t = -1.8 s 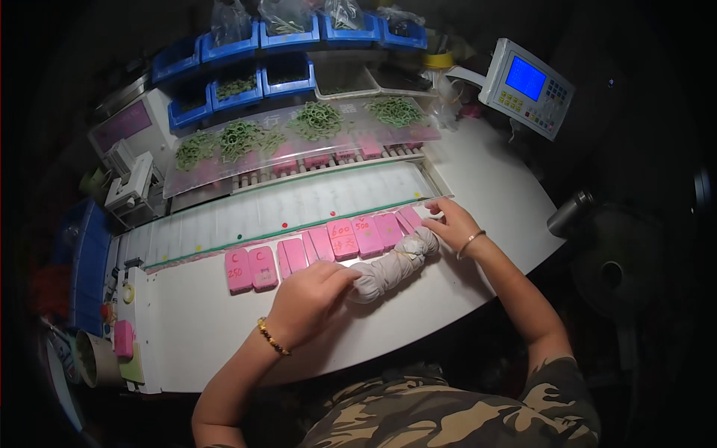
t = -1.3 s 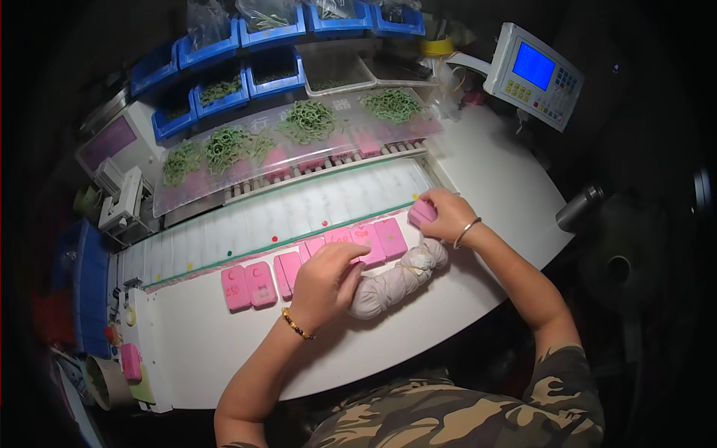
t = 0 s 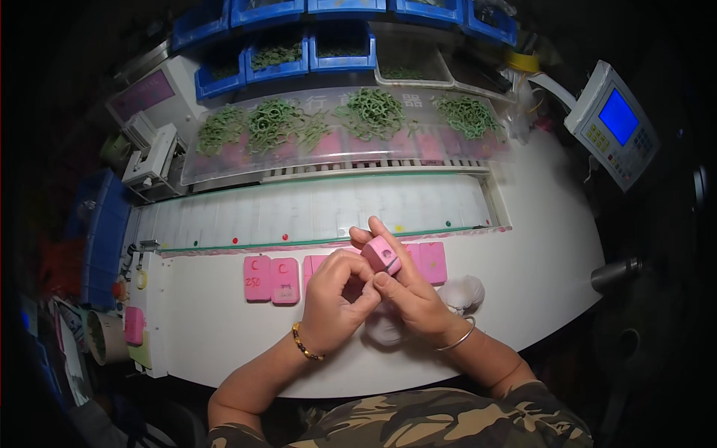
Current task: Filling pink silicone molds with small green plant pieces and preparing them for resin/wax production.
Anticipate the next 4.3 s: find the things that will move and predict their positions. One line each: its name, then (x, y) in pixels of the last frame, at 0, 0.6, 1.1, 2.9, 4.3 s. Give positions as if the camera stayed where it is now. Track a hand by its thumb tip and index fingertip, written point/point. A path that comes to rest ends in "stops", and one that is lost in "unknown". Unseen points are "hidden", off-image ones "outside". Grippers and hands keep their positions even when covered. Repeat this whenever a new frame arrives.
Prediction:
pink silicone mold marked 200: (381, 255) (386, 256) (375, 277) (356, 295) (360, 341)
small green wax piece: hidden hidden hidden (358, 308) (367, 295)
left hand: (377, 282)/(367, 275) (326, 240)/(345, 228) (374, 299)/(354, 276) (352, 266)/(367, 267) (368, 306)/(381, 306)
right hand: (376, 272)/(374, 220) (408, 243)/(375, 220) (378, 303)/(373, 246) (375, 308)/(372, 277) (394, 323)/(383, 316)

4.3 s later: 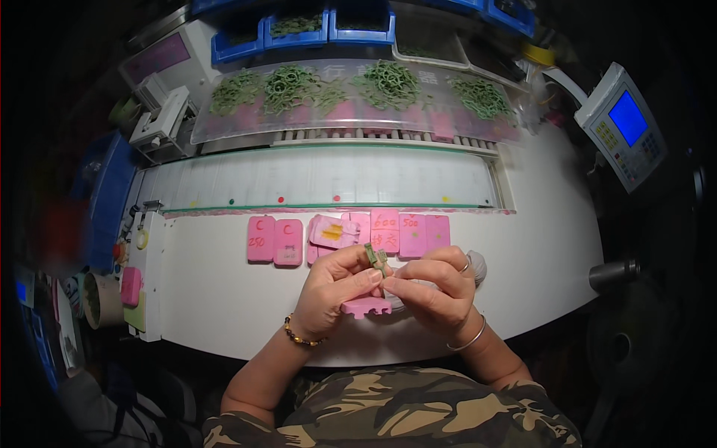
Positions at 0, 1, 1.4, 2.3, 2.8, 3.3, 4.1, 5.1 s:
grey cloth powder pouch: (473, 269) (473, 269) (473, 269) (404, 288) (400, 299) (373, 279) (358, 247) (501, 249)
pink silicone mold marked 200: (365, 304) (358, 310) (358, 309) (211, 88) (292, 214) (322, 235) (255, 254) (343, 241)
small green wax piece: (375, 258) (363, 261) (369, 280) hidden hidden hidden hidden hidden
left hand: (375, 268)/(388, 271) (369, 278)/(372, 273) (366, 285)/(361, 280) (202, 68)/(213, 79) (269, 174)/(299, 190) (317, 222)/(343, 243) (225, 224)/(267, 245) (347, 261)/(339, 234)
right hand: (400, 288)/(391, 279) (382, 284)/(389, 278) (377, 278)/(378, 280) (404, 291)/(405, 276) (427, 305)/(396, 287) (395, 291)/(353, 270) (380, 255)/(338, 225) (424, 265)/(430, 216)

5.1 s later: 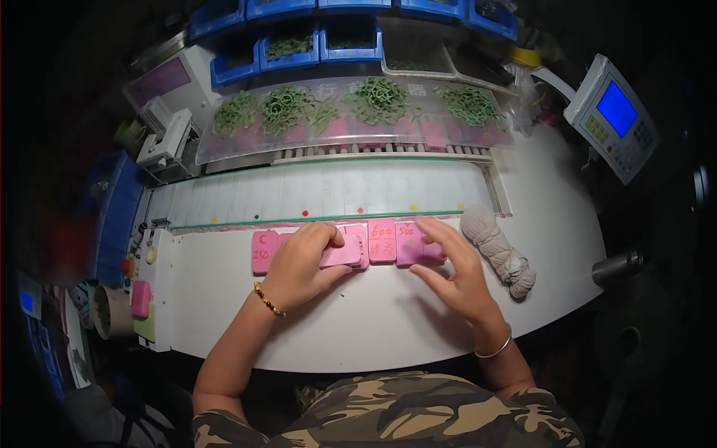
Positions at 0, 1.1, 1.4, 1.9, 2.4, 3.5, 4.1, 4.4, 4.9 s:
pink silicone mold marked 200: (341, 251) (386, 282) (394, 271) (389, 288) (389, 273) (394, 260) (333, 253) (323, 259) (302, 248)
black rubber band: hidden (366, 273) (341, 254) (383, 287) (394, 275) (377, 258) hidden hidden hidden
left hand: (346, 270)/(336, 245) (375, 290)/(377, 273) (343, 274)/(359, 249) (380, 309)/(383, 283) (372, 293)/(372, 271) (382, 296)/(369, 281) (317, 274)/(302, 253) (313, 278)/(297, 260) (310, 273)/(288, 256)
right hand: (419, 270)/(422, 222) (388, 293)/(393, 275) (396, 282)/(403, 264) (394, 303)/(397, 283) (399, 278)/(405, 262) (378, 273)/(379, 263) (615, 159)/(633, 169) (633, 150)/(631, 155) (642, 153)/(638, 146)

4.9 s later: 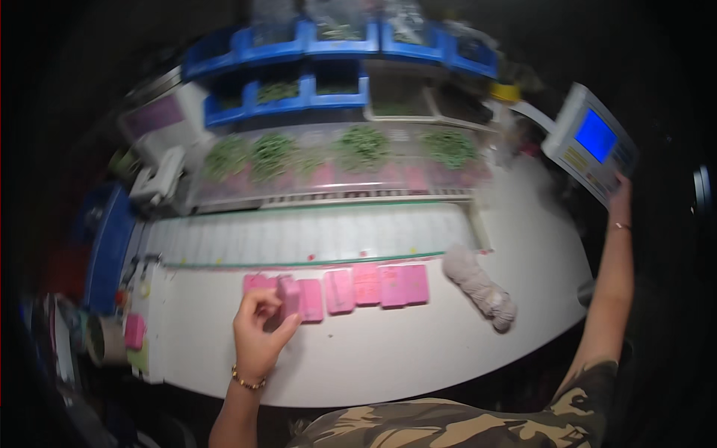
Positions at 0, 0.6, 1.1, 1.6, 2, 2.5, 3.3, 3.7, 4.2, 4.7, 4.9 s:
pink silicone mold marked 200: (288, 297) (196, 235) (177, 244) (177, 244) (177, 244) (177, 244) hidden hidden hidden hidden hidden
pink hinged silicone mold: (416, 284) (416, 284) (416, 284) (416, 284) (416, 284) (414, 284) (415, 301) (375, 342) (380, 331) (376, 305) (348, 310)
small green wax piece: hidden hidden hidden hidden hidden hidden hidden hidden (378, 332) (357, 301) (341, 293)
left hand: (296, 317)/(276, 302) (205, 240)/(194, 234) (243, 272)/(243, 262) outside outside outside (348, 360)/(360, 348) (379, 365)/(381, 315) (380, 354)/(393, 296) (364, 311)/(360, 279) (319, 273)/(353, 278)
right hand: (620, 169)/(616, 163) (625, 180)/(611, 181) (612, 202)/(614, 200) (418, 309)/(419, 278) (412, 310)/(412, 275) (413, 303)/(412, 266) (407, 327)/(432, 260) (381, 372)/(383, 307) (386, 349)/(388, 309) (392, 319)/(401, 278) (363, 352)/(364, 327)

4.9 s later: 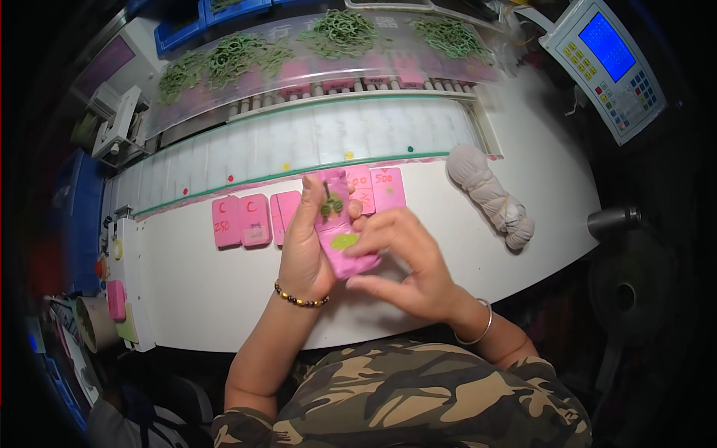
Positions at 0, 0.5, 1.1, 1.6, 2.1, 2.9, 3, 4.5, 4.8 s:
pink hinged silicone mold: (339, 224) (353, 260) (349, 283) (368, 276) (359, 280) (360, 294) (360, 294) (316, 232) (345, 236)
small green wax piece: (329, 203) (348, 244) (399, 201) (375, 221) (380, 228) (388, 236) (387, 237) hidden hidden
left hand: (300, 178)/(344, 183) (340, 200)/(354, 218) (351, 202)/(376, 223) (380, 237)/(377, 237) (375, 241)/(372, 238) (385, 255)/(382, 255) (384, 255)/(382, 254) (287, 180)/(329, 181) (304, 182)/(360, 184)
right hand: (361, 278)/(361, 245) (367, 244)/(366, 224) (413, 227)/(415, 217) (387, 249)/(395, 245) (413, 209)/(391, 217) (387, 229)/(386, 227) (391, 225)/(391, 222) (413, 222)/(402, 181) (366, 269)/(344, 250)

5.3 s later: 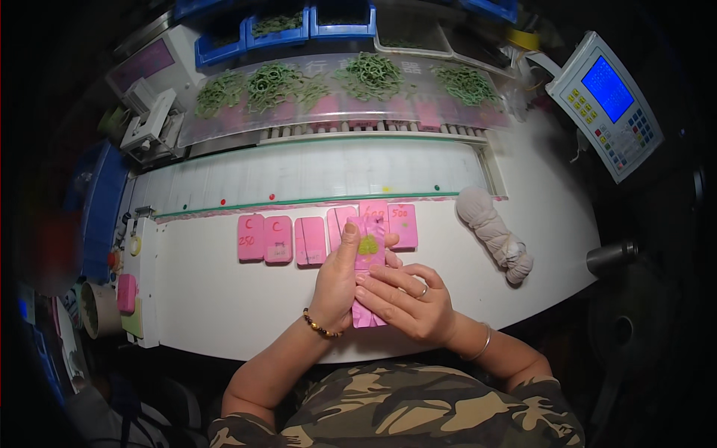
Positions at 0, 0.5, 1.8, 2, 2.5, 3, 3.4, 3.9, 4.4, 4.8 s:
grey cloth powder pouch: (494, 234) (478, 221) (402, 265) (388, 291) (469, 223) (484, 237) stops
pink hinged silicone mold: (369, 267) (367, 269) (319, 253) (322, 245) (344, 235) (395, 249) (392, 255) (344, 211) (225, 160) (229, 164)
pink silicone mold marked 500: (402, 225) (402, 225) (402, 225) (402, 225) (402, 225) (402, 225) (402, 225) (402, 225) (414, 223) (415, 234)
left hand: (346, 221)/(390, 238) (347, 222)/(388, 240) (276, 236)/(314, 201) (277, 232)/(312, 193) (318, 206)/(345, 206) (378, 257)/(383, 233) (381, 263)/(384, 237) (347, 227)/(331, 203) (228, 172)/(216, 162) (366, 222)/(372, 207)
right hand: (384, 304)/(365, 290) (483, 243)/(479, 199) (422, 296)/(390, 260) (417, 310)/(376, 278) (472, 238)/(468, 199) (395, 263)/(404, 242) (395, 266)/(409, 247) (380, 224)/(395, 200) (406, 248)/(406, 194) (402, 263)/(407, 195)

